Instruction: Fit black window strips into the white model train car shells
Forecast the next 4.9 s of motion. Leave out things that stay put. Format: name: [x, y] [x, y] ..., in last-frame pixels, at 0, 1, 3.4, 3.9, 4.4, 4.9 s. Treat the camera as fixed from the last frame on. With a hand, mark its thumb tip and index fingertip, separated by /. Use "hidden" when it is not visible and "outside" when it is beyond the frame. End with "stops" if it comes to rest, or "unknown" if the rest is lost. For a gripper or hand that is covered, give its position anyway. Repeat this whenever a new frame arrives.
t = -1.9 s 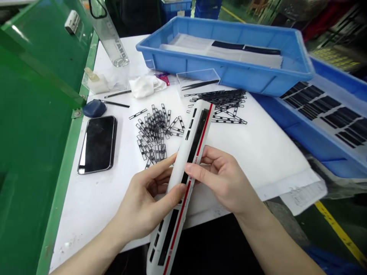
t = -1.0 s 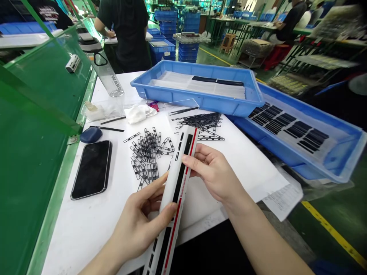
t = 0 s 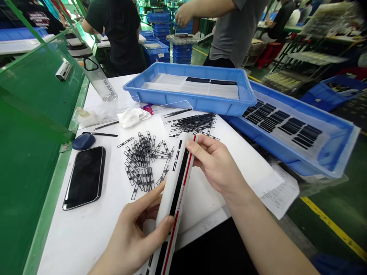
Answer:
white model train car shell: [174, 208] [210, 213] outside stops
white model train car shell: hidden hidden hidden hidden [181, 222] [207, 177]
short black window frame: hidden hidden hidden [163, 182] [162, 174] [277, 124]
left hand: [175, 211]/[170, 181] [194, 263]/[183, 203] unknown
right hand: [186, 140]/[187, 150] [216, 209]/[205, 191] unknown

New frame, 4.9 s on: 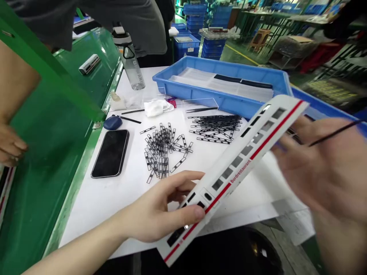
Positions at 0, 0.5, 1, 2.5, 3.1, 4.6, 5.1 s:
white model train car shell: [232, 176] [252, 188] [201, 182] [219, 178] [226, 185] hidden hidden
short black window frame: [338, 131] [298, 186] [210, 209] [191, 193] [199, 197] hidden hidden
left hand: [206, 220]/[210, 183] [259, 249]/[245, 200] [175, 168]/[187, 167] [185, 203]/[195, 183] [195, 198]/[196, 189] unknown
right hand: [310, 130]/[304, 134] [270, 186]/[260, 187] [216, 198]/[219, 201] [201, 188]/[204, 193] [205, 191]/[210, 189] [319, 130]/[320, 129] [320, 133]/[322, 132]

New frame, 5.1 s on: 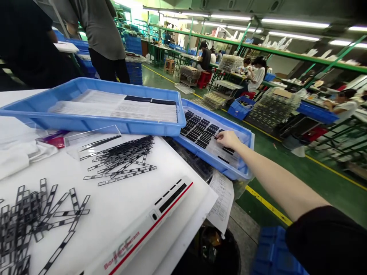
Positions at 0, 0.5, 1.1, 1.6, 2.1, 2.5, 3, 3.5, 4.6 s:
white model train car shell: hidden [134, 266] [131, 264] [122, 273] [116, 255] [103, 264] [102, 251] [101, 238] [52, 245]
short black window strip: [219, 135] [147, 244] outside outside outside outside outside outside hidden
right hand: [212, 137]/[213, 135] [154, 221]/[148, 213] outside outside outside outside outside outside outside

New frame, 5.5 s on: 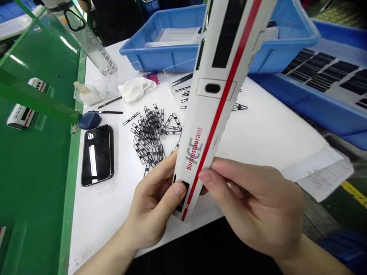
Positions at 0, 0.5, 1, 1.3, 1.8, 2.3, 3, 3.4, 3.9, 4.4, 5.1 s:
white model train car shell: [209, 107] [207, 106] [217, 116] [224, 111] [261, 124] [277, 122] outside [257, 101] [222, 184] [206, 189] [185, 197]
long black window frame: hidden hidden hidden hidden hidden hidden hidden hidden [223, 103] [212, 108] [227, 158]
left hand: [185, 183]/[187, 149] [186, 182]/[188, 148] [200, 202]/[199, 152] [203, 202]/[206, 158] [204, 222]/[214, 170] [210, 233]/[222, 171] [265, 251]/[253, 164] [138, 155]/[183, 141] [221, 190]/[214, 165] unknown
right hand: [200, 178]/[214, 204] [200, 172]/[204, 193] [210, 171]/[201, 181] [215, 166]/[204, 170] [234, 170]/[228, 176] [242, 176]/[237, 181] [317, 174]/[315, 150] [354, 115]/[321, 110] [270, 191]/[252, 191] [221, 109]/[217, 111] [247, 149]/[242, 154]

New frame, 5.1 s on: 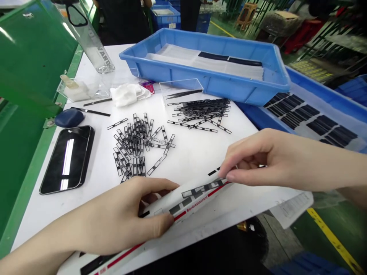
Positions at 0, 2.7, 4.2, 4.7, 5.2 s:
white model train car shell: [158, 223] [210, 188] hidden [169, 210] [164, 230]
long black window frame: [205, 187] [225, 187] hidden [210, 176] [207, 183]
long black window strip: hidden hidden [251, 7] [231, 180] [229, 190]
right hand: [225, 179]/[221, 182] [243, 193]/[213, 174] [239, 37]/[237, 50] [205, 195]/[209, 181] [196, 199]/[199, 197]

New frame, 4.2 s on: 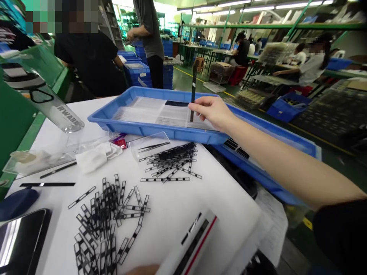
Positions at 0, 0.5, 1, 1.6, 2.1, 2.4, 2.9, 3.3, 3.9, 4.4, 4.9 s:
long black window frame: hidden [189, 256] [189, 268] hidden hidden hidden hidden hidden hidden hidden hidden
long black window strip: [193, 93] [208, 264] outside [203, 274] [192, 260] [184, 262] [185, 268] [181, 267] outside outside hidden
right hand: [191, 109]/[193, 114] outside/[188, 271] outside outside/[180, 255] outside/[193, 232] outside outside/[168, 269] [178, 272]/[179, 249] [194, 243]/[197, 220] [215, 264]/[213, 253] unknown

